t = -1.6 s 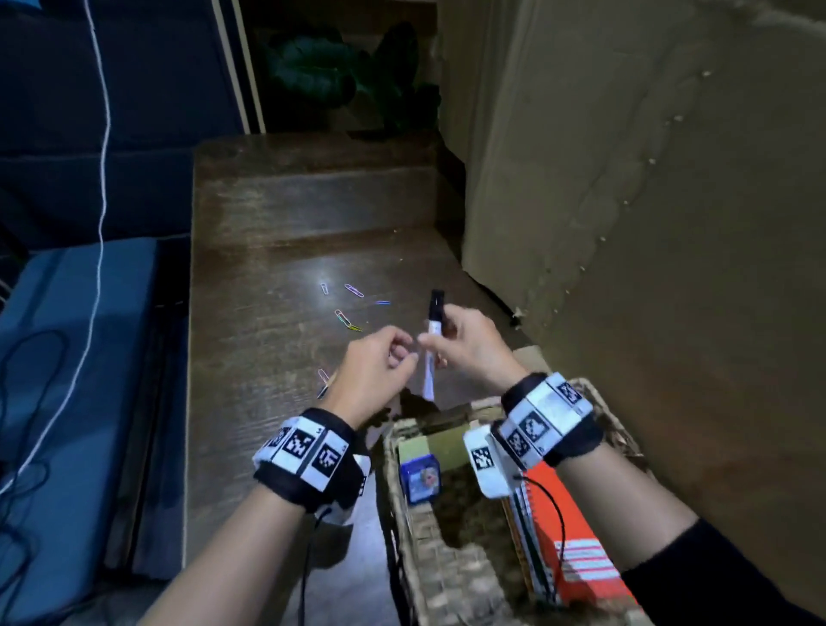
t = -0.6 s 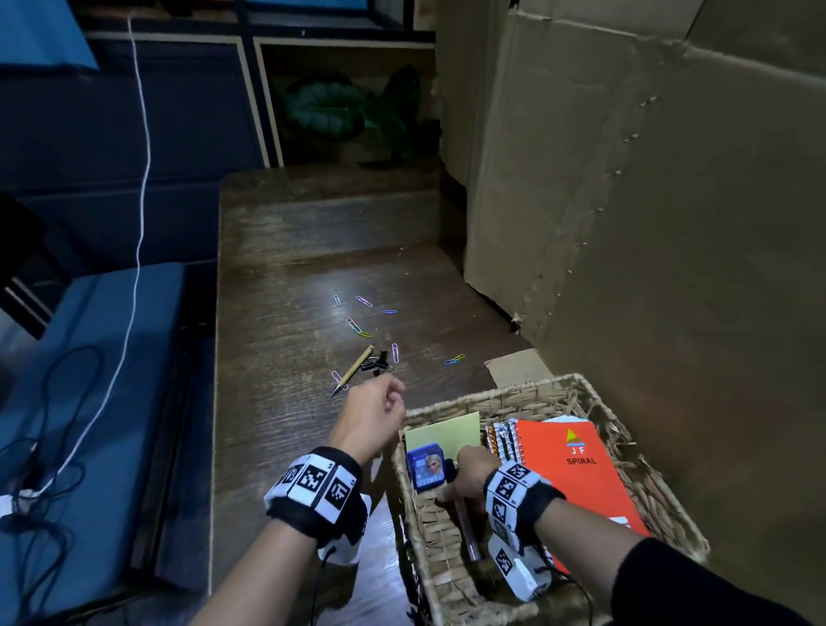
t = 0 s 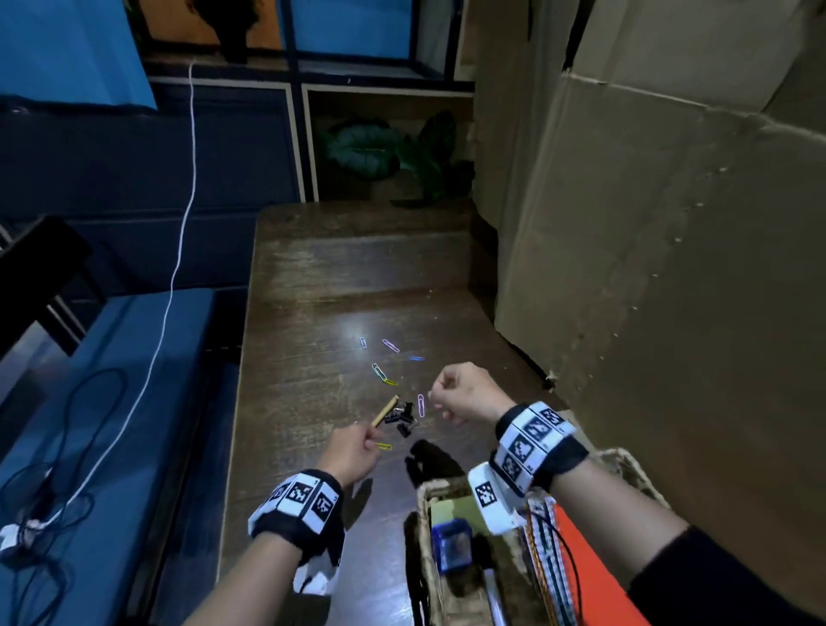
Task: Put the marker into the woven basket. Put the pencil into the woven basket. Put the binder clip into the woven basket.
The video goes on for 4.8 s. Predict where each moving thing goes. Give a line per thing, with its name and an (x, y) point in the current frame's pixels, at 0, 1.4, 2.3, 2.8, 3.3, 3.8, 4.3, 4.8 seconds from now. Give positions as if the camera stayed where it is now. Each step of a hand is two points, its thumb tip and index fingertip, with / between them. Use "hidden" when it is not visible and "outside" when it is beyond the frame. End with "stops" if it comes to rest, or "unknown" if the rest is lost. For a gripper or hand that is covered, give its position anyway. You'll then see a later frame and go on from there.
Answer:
wooden pencil: (383, 413) (414, 366) (527, 608) (512, 621) (516, 614) hidden hidden hidden
left hand: (370, 440)/(377, 436) (411, 380)/(406, 377) (472, 479)/(474, 475) (432, 484)/(435, 480) (383, 439)/(392, 431) (365, 421)/(375, 421) (374, 403)/(379, 406) (385, 411)/(386, 411)
right hand: (436, 395)/(437, 401) (405, 371)/(418, 370) (506, 575)/(512, 558) (495, 570)/(510, 569) (491, 494)/(505, 502) (433, 355)/(434, 360) (410, 388)/(405, 389) (404, 416)/(407, 405)

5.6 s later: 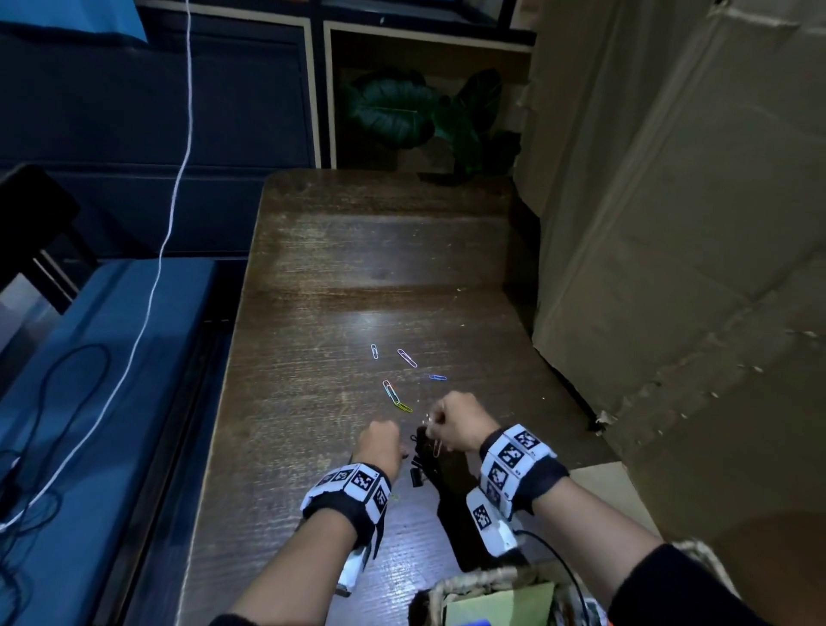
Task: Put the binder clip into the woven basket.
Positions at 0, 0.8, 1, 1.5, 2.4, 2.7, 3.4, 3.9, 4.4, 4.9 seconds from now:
black binder clip: (423, 432) outside outside outside stops
black binder clip: hidden (438, 464) (481, 532) outside outside outside hidden hidden hidden hidden
black binder clip: (421, 463) (421, 463) (421, 463) (421, 463) (421, 463) (421, 463) (421, 463) (424, 460) (426, 460) (438, 459)
left hand: (397, 449)/(388, 448) (443, 469)/(440, 461) (484, 542)/(480, 527) outside (433, 570)/(442, 534) (386, 546)/(389, 522) (415, 462)/(403, 449) (422, 467)/(412, 463) (426, 477)/(417, 468) (422, 488)/(413, 466)
right hand: (431, 429)/(430, 435) outside outside outside outside outside (447, 432)/(449, 436) (425, 451)/(430, 448) (431, 445)/(429, 444) (448, 449)/(448, 450)

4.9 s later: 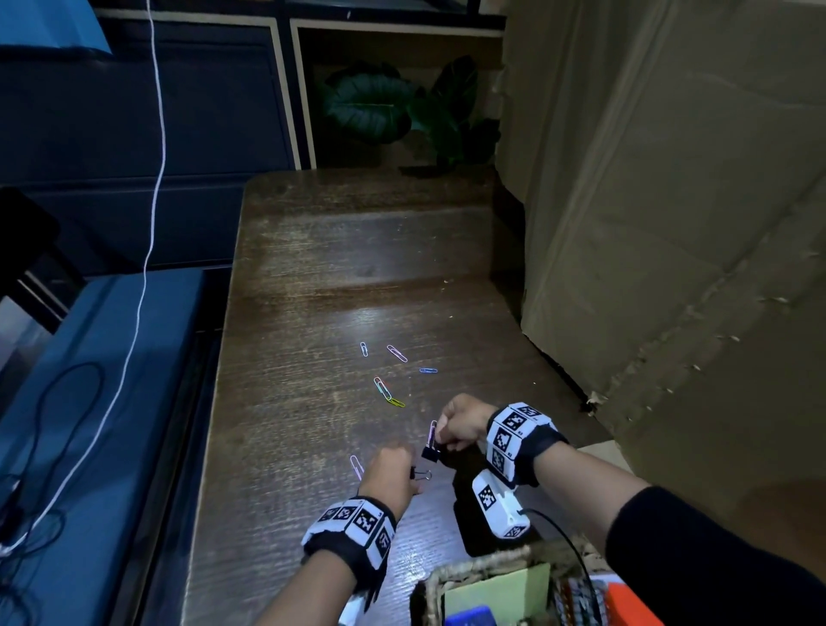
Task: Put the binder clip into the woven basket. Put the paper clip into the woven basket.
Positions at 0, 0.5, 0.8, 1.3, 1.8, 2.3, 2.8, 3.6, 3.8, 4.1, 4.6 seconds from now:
black binder clip: (431, 452) (452, 469) (486, 601) outside stops
black binder clip: (418, 474) (421, 464) (465, 515) hidden hidden hidden hidden hidden hidden hidden hidden
pink paper clip: (432, 432) (432, 432) (432, 432) (432, 432) (432, 432) (432, 432) (432, 432) (432, 432) (434, 440) (433, 432) (468, 582)
pink paper clip: (357, 467) (357, 467) (357, 467) (357, 467) (357, 467) (357, 467) (357, 467) (357, 467) (362, 476) (364, 477) (354, 489)
left hand: (418, 482)/(408, 461) (419, 468)/(422, 462) (454, 518)/(459, 518) outside outside outside (372, 481)/(387, 473) (348, 461)/(359, 451) (349, 460)/(357, 461) (356, 473)/(362, 466) (363, 486)/(351, 469)
right hand: (442, 441)/(441, 443) (461, 448)/(462, 448) (500, 604)/(495, 610) outside outside outside (470, 440)/(467, 453) (425, 428)/(437, 427) (425, 430)/(437, 425) (424, 430)/(437, 426) (468, 580)/(476, 585)

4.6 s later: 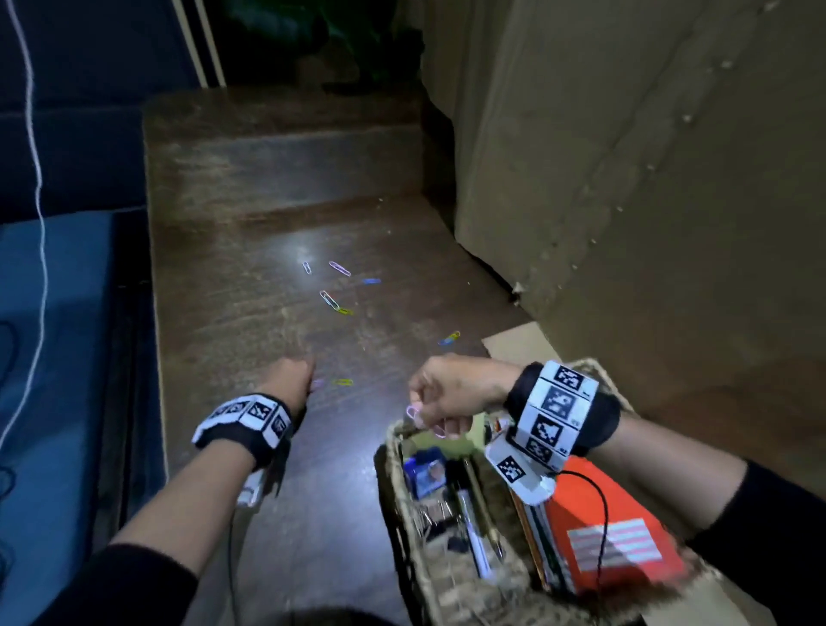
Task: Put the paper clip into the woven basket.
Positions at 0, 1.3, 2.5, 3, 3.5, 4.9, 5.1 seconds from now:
pink paper clip: (416, 416) hidden hidden hidden hidden (459, 601) (459, 601)
pink paper clip: (314, 383) hidden hidden hidden hidden (452, 584) (452, 584)
large white paper clip: (329, 299) (329, 299) (329, 299) (329, 299) (329, 303) (473, 543) (466, 578)
yellow paper clip: (342, 382) (342, 382) (342, 382) hidden hidden (464, 500) (476, 530)
left hand: (322, 380)/(308, 369) (472, 567)/(467, 568) (302, 352)/(316, 355) (325, 360)/(330, 360) (324, 382)/(331, 380) (460, 500)/(456, 494) (469, 527)/(468, 515)
right hand: (416, 414)/(422, 415) (496, 486)/(477, 471) (372, 273)/(371, 288) (330, 296)/(341, 307) (338, 306)/(341, 312) (494, 538)/(488, 541) (485, 572)/(472, 565)

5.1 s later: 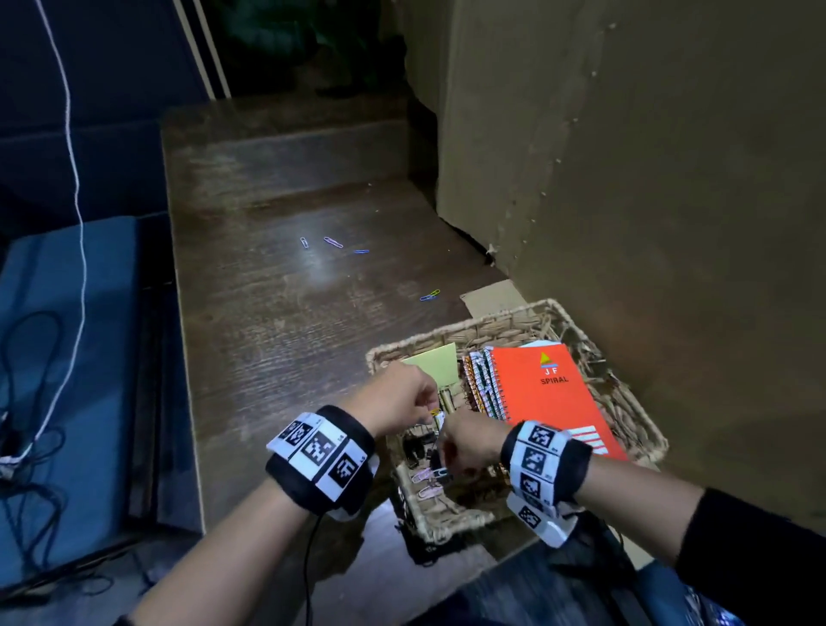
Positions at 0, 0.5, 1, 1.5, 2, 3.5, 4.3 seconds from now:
large white paper clip: (439, 474) hidden hidden hidden (422, 474) hidden hidden
yellow paper clip: (435, 413) (421, 425) (433, 402) hidden hidden hidden hidden
pink paper clip: (333, 241) (333, 241) (333, 241) (333, 241) (333, 241) (332, 250) (406, 250)
left hand: (432, 416)/(432, 409) (414, 428)/(417, 421) (431, 414)/(431, 398) (412, 393)/(419, 390) (354, 369)/(355, 363) (321, 278)/(329, 273) (363, 251)/(359, 247)
right hand: (454, 466)/(445, 464) (438, 472)/(430, 463) (444, 415)/(436, 417) (445, 450)/(441, 444) (430, 419)/(431, 414) (347, 249)/(344, 247) (418, 252)/(420, 255)

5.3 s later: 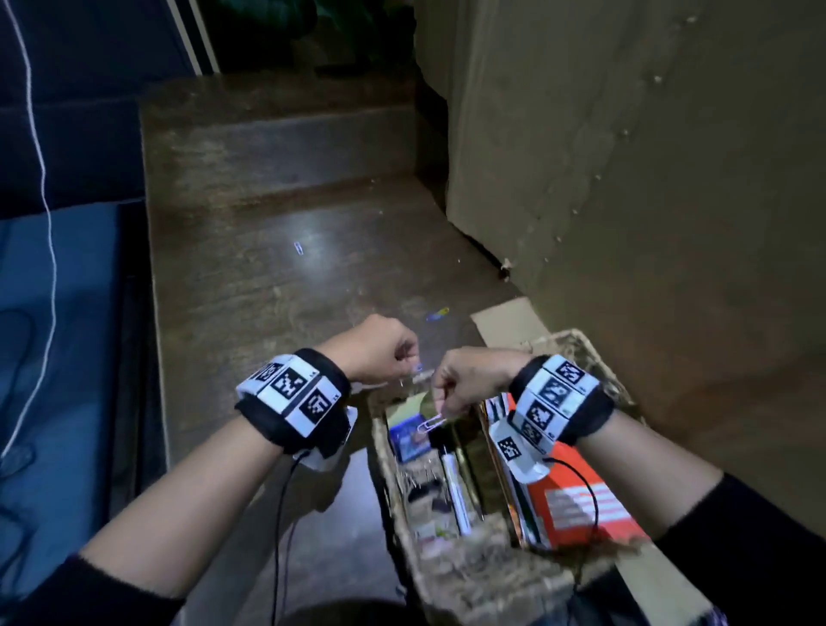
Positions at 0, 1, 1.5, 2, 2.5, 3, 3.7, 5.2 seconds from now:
small white paper clip: (298, 248) (298, 248) (298, 248) (298, 248) (298, 248) (298, 248) (300, 246) (348, 318)
blue and yellow paper clips: (438, 314) (438, 314) (438, 314) (438, 314) (438, 314) (419, 301) (391, 283) (432, 390)
left hand: (409, 361)/(407, 365) (438, 522)/(434, 514) (439, 528)/(429, 527) (361, 384)/(346, 387) (310, 296)/(319, 301) (297, 279)/(305, 282) (293, 248)/(296, 242) (346, 309)/(348, 295)
right hand: (449, 408)/(441, 412) (468, 458)/(462, 452) (457, 436)/(456, 440) (442, 246)/(434, 257) (433, 275)/(428, 274) (436, 312)/(436, 301) (398, 288)/(396, 283) (439, 388)/(436, 391)

